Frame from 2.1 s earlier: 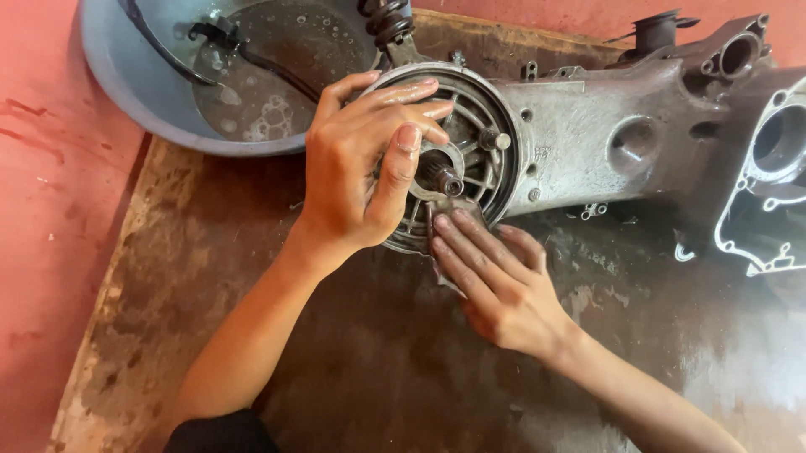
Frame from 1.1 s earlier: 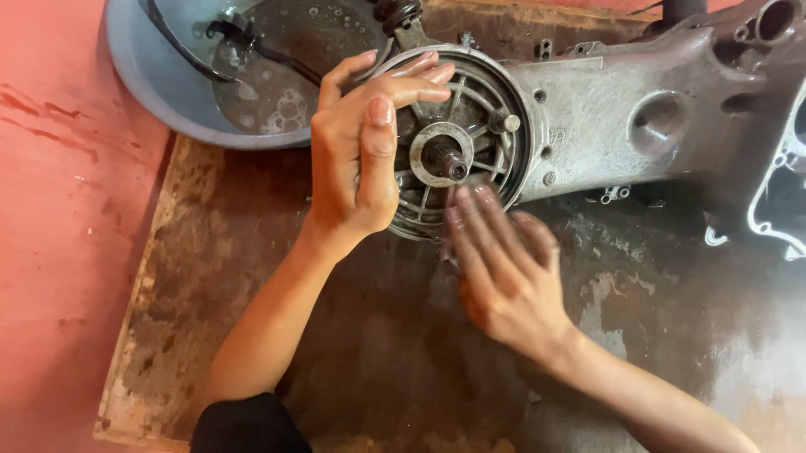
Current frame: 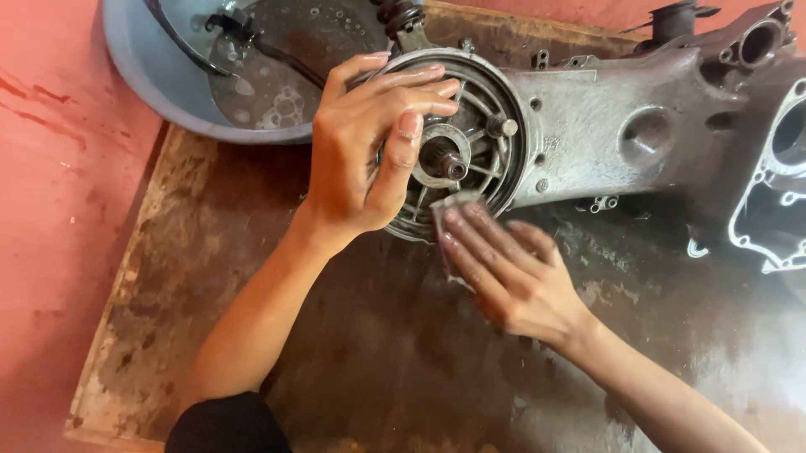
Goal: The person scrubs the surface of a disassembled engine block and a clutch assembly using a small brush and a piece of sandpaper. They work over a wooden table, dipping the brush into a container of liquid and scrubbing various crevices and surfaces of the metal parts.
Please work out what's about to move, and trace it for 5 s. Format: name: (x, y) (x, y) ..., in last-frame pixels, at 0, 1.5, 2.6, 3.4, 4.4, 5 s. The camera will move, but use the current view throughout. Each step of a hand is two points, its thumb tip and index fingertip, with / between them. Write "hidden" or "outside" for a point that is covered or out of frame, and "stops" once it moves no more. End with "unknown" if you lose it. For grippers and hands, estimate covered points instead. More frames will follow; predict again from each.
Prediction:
folded brown sandpaper: (453, 230) (485, 246) (429, 267) (517, 193) (488, 234) (492, 221)
left hand: (415, 116)/(443, 112) (419, 130)/(435, 125) (410, 133)/(429, 123) (408, 136)/(426, 125) (408, 137)/(424, 129) (410, 142)/(424, 135)
right hand: (482, 258)/(463, 224) (471, 262)/(492, 211) (449, 278)/(449, 234) (540, 180)/(515, 173) (532, 234)/(496, 225) (519, 223)/(499, 207)

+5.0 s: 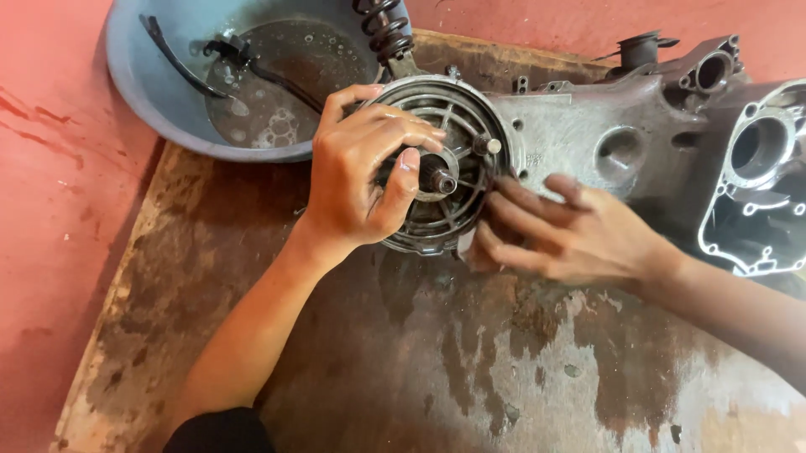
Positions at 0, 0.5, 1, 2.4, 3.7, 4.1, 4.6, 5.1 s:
folded brown sandpaper: (489, 229) (512, 182) (508, 194) (492, 217) (515, 138) (502, 109) (485, 91) (498, 103)
right hand: (513, 231)/(495, 216) (501, 229)/(497, 205) (505, 233)/(494, 227) (477, 251)/(457, 231) (522, 219)/(521, 178) (511, 145)/(518, 123) (501, 131)/(494, 96) (509, 145)/(486, 115)

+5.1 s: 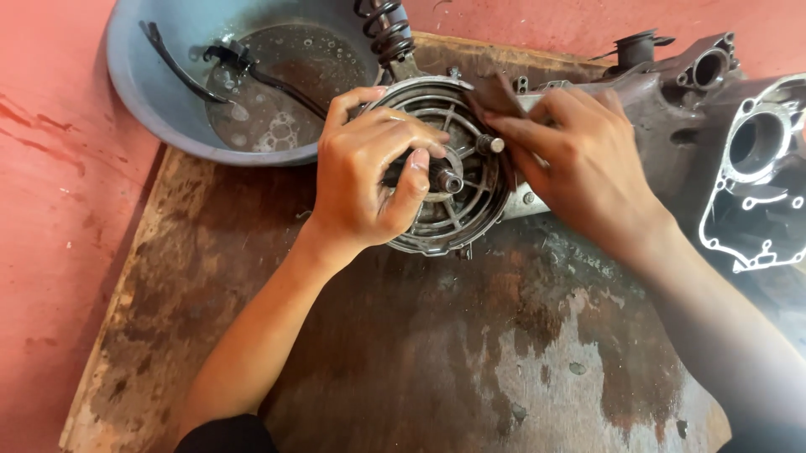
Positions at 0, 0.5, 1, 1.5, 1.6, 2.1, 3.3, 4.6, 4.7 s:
folded brown sandpaper: (499, 106) (522, 170) (500, 104) (520, 180) (517, 161) (507, 160) (477, 242) (474, 230) (500, 198)
left hand: (426, 156)/(427, 160) (433, 157)/(434, 160) (431, 157)/(432, 160) (430, 158)/(433, 158) (433, 158)/(435, 158) (431, 158)/(434, 160) (430, 157)/(432, 158) (289, 90)/(334, 95) (285, 109)/(319, 99)
right hand: (510, 146)/(488, 117) (510, 165)/(520, 152) (509, 138)/(501, 113) (513, 204)/(506, 163) (515, 189)/(510, 144) (508, 191)/(503, 126) (487, 269)/(477, 235) (488, 252)/(478, 218) (507, 228)/(498, 190)

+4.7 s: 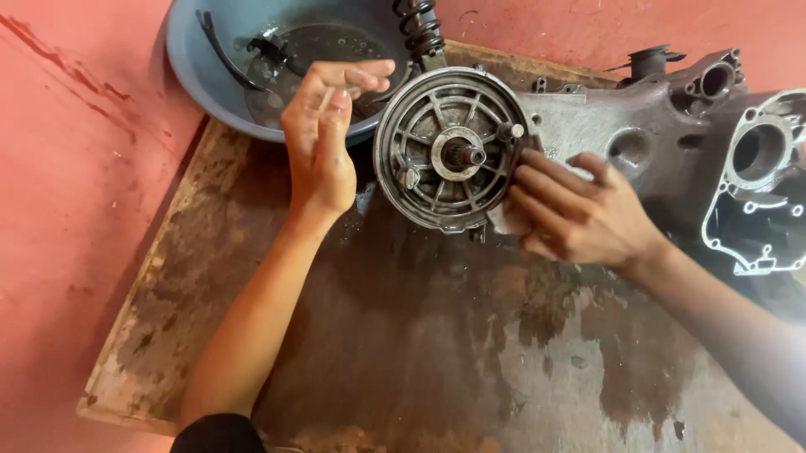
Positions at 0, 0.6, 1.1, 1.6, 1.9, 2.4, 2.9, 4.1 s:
folded brown sandpaper: (516, 191) (528, 128) (533, 129) (469, 69) (396, 114) (421, 88) (394, 124) (450, 97)
left hand: (342, 91)/(368, 87) (389, 219)/(367, 186) (390, 214)/(367, 184) (392, 210)/(365, 180) (394, 208)/(367, 163) (395, 209)/(359, 163) (395, 210)/(365, 166) (399, 209)/(369, 168)
right hand: (522, 220)/(515, 184) (549, 161)/(536, 142) (536, 133)/(539, 106) (478, 75)/(474, 58) (409, 105)/(397, 89) (430, 79)/(433, 68) (409, 112)/(410, 97) (460, 99)/(472, 68)

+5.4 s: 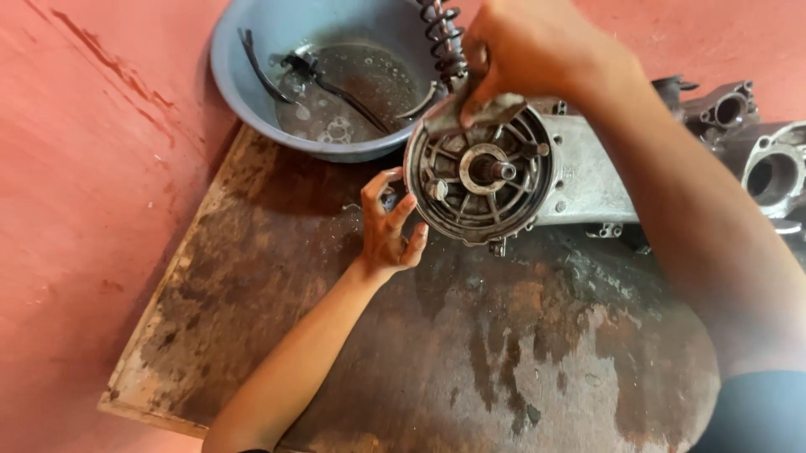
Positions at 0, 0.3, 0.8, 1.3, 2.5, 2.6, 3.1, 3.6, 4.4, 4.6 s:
folded brown sandpaper: (469, 109) (475, 102) (459, 129) (477, 114) (503, 121) (496, 126) (478, 114) (497, 118) (496, 104) (540, 116)
right hand: (464, 126)/(483, 85) (478, 114)/(500, 77) (470, 130)/(502, 97) (476, 128)/(506, 95) (508, 131)/(546, 111) (503, 132)/(542, 116) (480, 129)/(514, 109) (493, 129)/(532, 102) (505, 114)/(537, 90) (531, 126)/(562, 104)

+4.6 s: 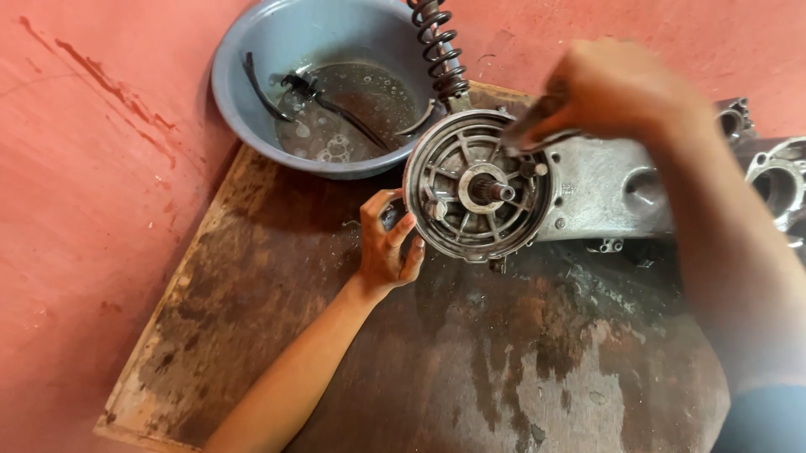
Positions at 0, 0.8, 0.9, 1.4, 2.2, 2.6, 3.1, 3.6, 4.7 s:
folded brown sandpaper: (534, 128) (433, 156) (424, 156) (422, 154) (420, 164) (548, 72) (518, 216) (510, 176) (520, 179)
right hand: (525, 139)/(555, 116) (456, 144)/(469, 122) (450, 144)/(456, 115) (457, 174)/(425, 167) (439, 165)/(444, 142) (570, 81)/(561, 73) (507, 246)/(518, 197) (511, 233)/(504, 203) (527, 233)/(522, 194)

